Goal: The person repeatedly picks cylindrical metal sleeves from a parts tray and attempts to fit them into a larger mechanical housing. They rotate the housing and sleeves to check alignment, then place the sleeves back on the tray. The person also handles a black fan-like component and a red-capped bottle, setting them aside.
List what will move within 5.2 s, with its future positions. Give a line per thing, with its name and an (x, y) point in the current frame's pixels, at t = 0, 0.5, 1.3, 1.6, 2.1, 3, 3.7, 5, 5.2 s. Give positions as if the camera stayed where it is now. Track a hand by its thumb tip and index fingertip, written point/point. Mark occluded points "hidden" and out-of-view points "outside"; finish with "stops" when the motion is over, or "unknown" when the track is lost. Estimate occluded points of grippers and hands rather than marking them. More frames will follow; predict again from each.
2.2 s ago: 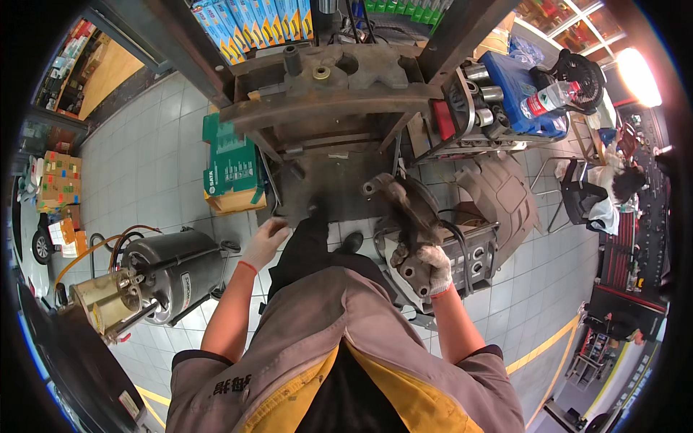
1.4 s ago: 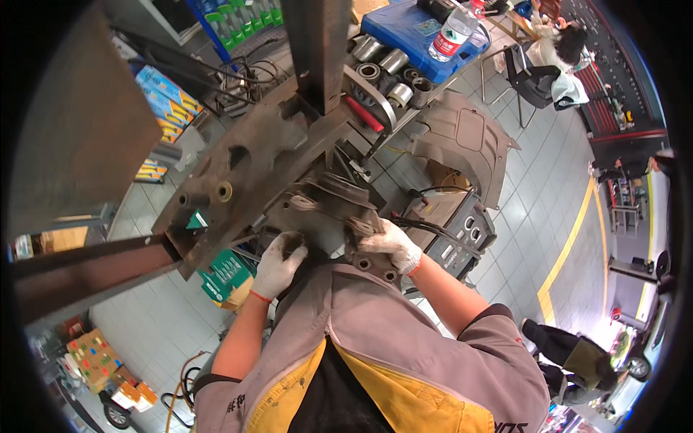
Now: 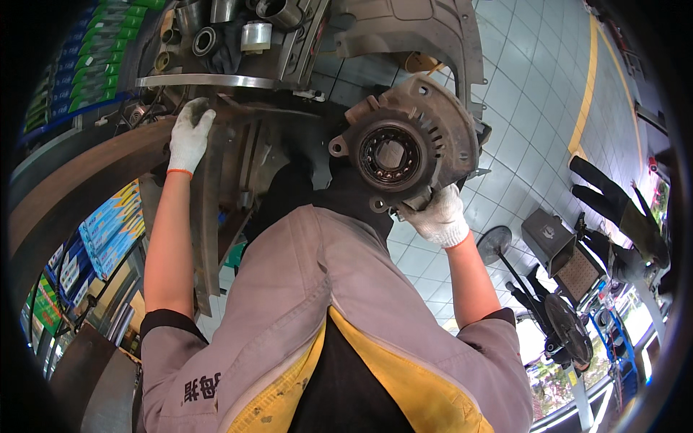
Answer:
rusty steering knuckle housing with bearing: (403, 149) (413, 164) (396, 184) (402, 185) (389, 167) (290, 193) (267, 245) (226, 326) (226, 327)
large notched steel sleeve: (192, 15) (192, 15) (182, 10) (178, 9) (168, 11) (204, 237) (198, 274) (157, 327) (158, 334)
left hand: (209, 111)/(203, 100) (193, 28)/(169, 28) (191, 12)/(168, 14) (187, 12)/(167, 14) (150, 21)/(149, 26) (214, 268)/(190, 263) (212, 298)/(150, 262) (165, 379)/(109, 311) (164, 383)/(115, 324)
right hand: (394, 206)/(406, 172) (395, 209)/(413, 186) (387, 226)/(398, 203) (395, 227)/(399, 213) (390, 216)/(406, 191) (304, 257)/(300, 203) (280, 293)/(276, 249) (252, 355)/(232, 315) (250, 355)/(231, 318)

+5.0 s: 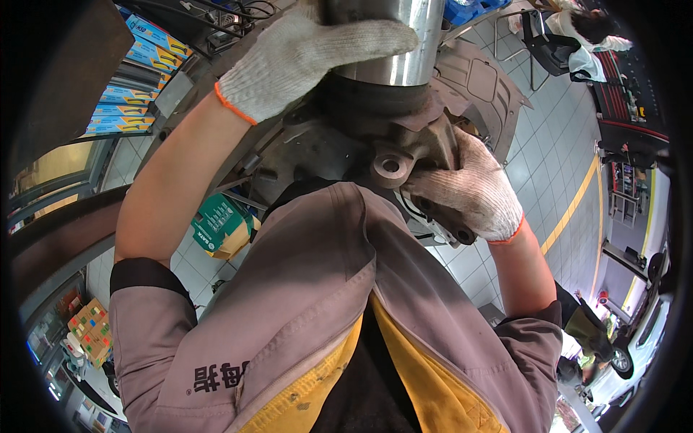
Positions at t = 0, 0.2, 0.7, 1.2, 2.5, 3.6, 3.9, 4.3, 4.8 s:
rusty steering knuckle housing with bearing: (401, 135) (400, 136) (389, 140) (388, 123) (282, 75) (288, 76) (282, 79) stops
large notched steel sleeve: (384, 38) (382, 39) (360, 59) (346, 74) (222, 87) (241, 81) (231, 84) (229, 91) (220, 95)
left hand: (427, 40)/outside (419, 38)/outside (363, 96)/(344, 34) (348, 144)/(344, 56) (261, 108)/(230, 85) (272, 101)/(265, 89) (263, 108)/(253, 92) (253, 114)/(250, 96) (231, 109)/(210, 90)
right hand: (407, 190)/(398, 137) (406, 188)/(395, 140) (381, 194)/(383, 155) (367, 180)/(374, 133) (284, 118)/(295, 94) (280, 123)/(298, 107) (278, 124)/(297, 108) (276, 125)/(295, 110) (293, 115)/(307, 106)

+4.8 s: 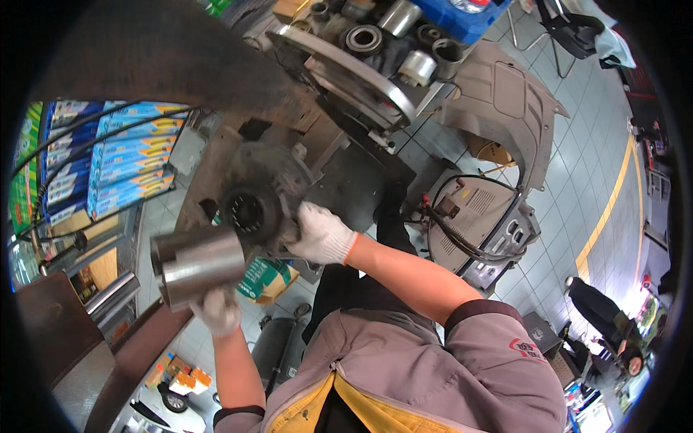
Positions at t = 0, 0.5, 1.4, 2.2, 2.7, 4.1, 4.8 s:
rusty steering knuckle housing with bearing: (260, 200) (453, 214) (479, 240) (477, 246) (471, 245) (507, 234) (514, 228)
large notched steel sleeve: (199, 265) (405, 91) outside (326, 35) (340, 16) (345, 16) (345, 16)
plain steel tube sleeve: (400, 17) (400, 17) (400, 17) (400, 17) (400, 17) (539, 182) (530, 192)
left hand: (213, 289)/(189, 253) (404, 120)/(349, 67) outside (333, 44)/(299, 26) (337, 28)/outside (538, 235)/(564, 150) (530, 247)/(555, 165)
right hand: (284, 243)/(300, 220) (447, 258)/(459, 230) (454, 271)/(469, 255) (455, 274)/(468, 259) (449, 273)/(463, 260) (477, 262)/(494, 240) (484, 266)/(499, 235)

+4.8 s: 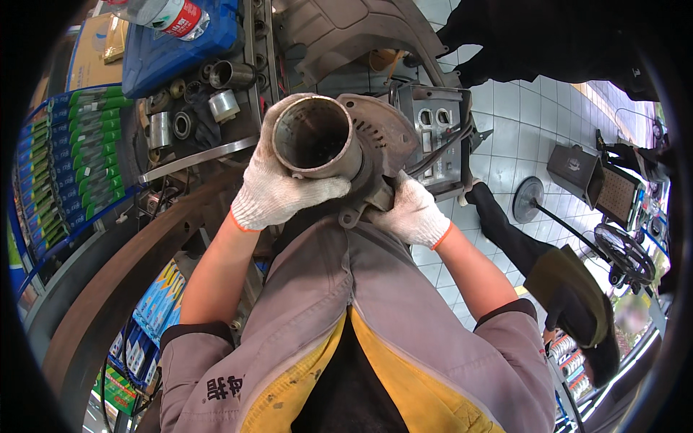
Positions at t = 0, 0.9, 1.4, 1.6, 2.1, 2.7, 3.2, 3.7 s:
rusty steering knuckle housing with bearing: (376, 152) (374, 173) (366, 177) (362, 177) (357, 164) (367, 183) (367, 178) (361, 160)
plain steel tube sleeve: (317, 141) (325, 130) (338, 107) (329, 112) (246, 125) (302, 135) (290, 146) (190, 100)
left hand: (344, 193)/(310, 98) (342, 171)/(320, 88) (360, 146)/(332, 60) (358, 152)/(324, 65) (271, 152)/(240, 56) (338, 178)/(298, 77) (328, 186)/(288, 88) (88, 163)/(115, 89)
right hand: (363, 212)/(370, 167) (366, 214)/(367, 172) (365, 218)/(359, 173) (359, 219)/(356, 176) (360, 223)/(360, 175) (359, 226)/(356, 175) (355, 223)/(356, 170) (377, 197)/(361, 175)

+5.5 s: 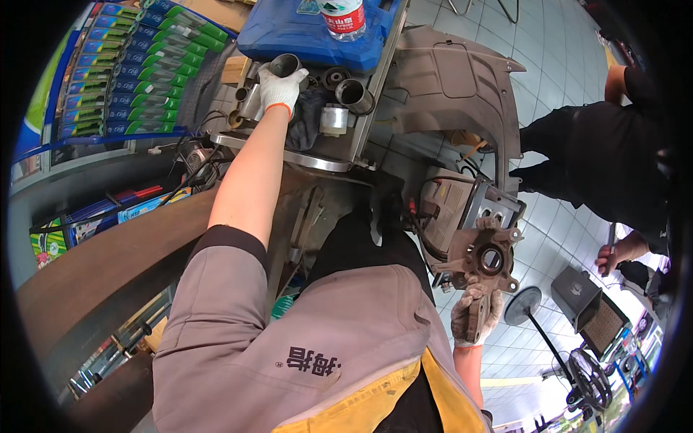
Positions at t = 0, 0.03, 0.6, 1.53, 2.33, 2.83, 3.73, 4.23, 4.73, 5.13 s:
rusty steering knuckle housing with bearing: (485, 260) (485, 260) (473, 250) (473, 258) (497, 255) (456, 254) (429, 272) (433, 281) (459, 269) (462, 280)
plain steel tube sleeve: (284, 69) (286, 70) (307, 75) stops
steel sleeve with black cap: (355, 96) (355, 96) (355, 96) (387, 97) (451, 236) (455, 194) (455, 223) (451, 225) (324, 113) (314, 104)
left hand: (305, 73)/(269, 69) (309, 74)/(273, 68) (341, 96)/(319, 67) (380, 108)/(374, 89) (441, 279)/(460, 202) (438, 221)/(455, 183) (457, 259)/(471, 209) (457, 259)/(467, 195) (344, 119)/(312, 112) (326, 113)/(298, 101)
right hand: (501, 293)/(477, 277) (500, 293)/(476, 278) (489, 277)/(464, 266) (489, 289)/(471, 277) (505, 288)/(484, 273) (435, 300)/(445, 268) (419, 310)/(431, 279) (419, 311)/(428, 275) (444, 306)/(447, 289) (450, 310)/(453, 300)

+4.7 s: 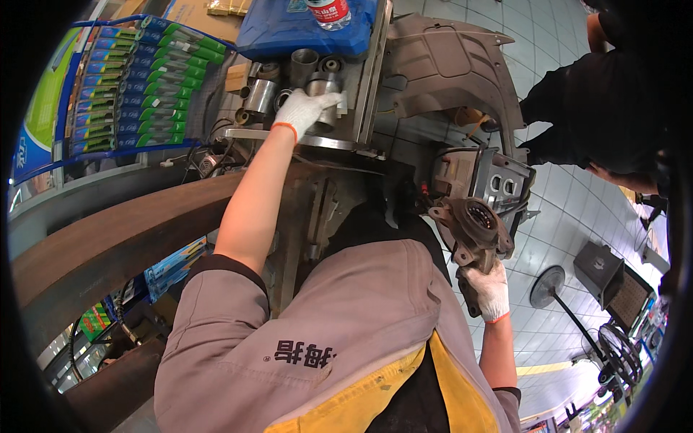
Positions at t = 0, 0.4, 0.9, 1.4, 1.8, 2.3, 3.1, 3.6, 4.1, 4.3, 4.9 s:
rusty steering knuckle housing with bearing: (473, 229) (479, 243) (471, 235) (470, 237) (467, 237) (465, 235) (463, 228) (459, 236) (471, 209) (464, 209) (468, 229)
large notched steel sleeve: (260, 95) (260, 95) (260, 95) (260, 95) (260, 95) (264, 91) (256, 97) (257, 98) (342, 103) (438, 144) (507, 185)
steel sleeve with black cap: (323, 95) (315, 94) (333, 104) (334, 103) (341, 107) (346, 102) (346, 102) hidden hidden hidden hidden
left hand: (341, 96)/(312, 97) (327, 99)/(299, 92) (344, 119)/(310, 96) (339, 120)/(314, 102) (349, 120)/(315, 106) (275, 95)/(251, 96) (277, 105)/(240, 110) (267, 102)/(249, 110) (321, 110)/(331, 100) (399, 161)/(417, 124) (487, 194)/(490, 152)
right hand: (463, 269)/(464, 253) (470, 276)/(472, 266) (464, 266)/(466, 257) (461, 267)/(463, 254) (462, 265)/(462, 254) (460, 263)/(462, 257) (459, 259)/(461, 245) (453, 267)/(455, 259) (455, 258)/(462, 233) (452, 258)/(462, 225) (460, 276)/(462, 250)

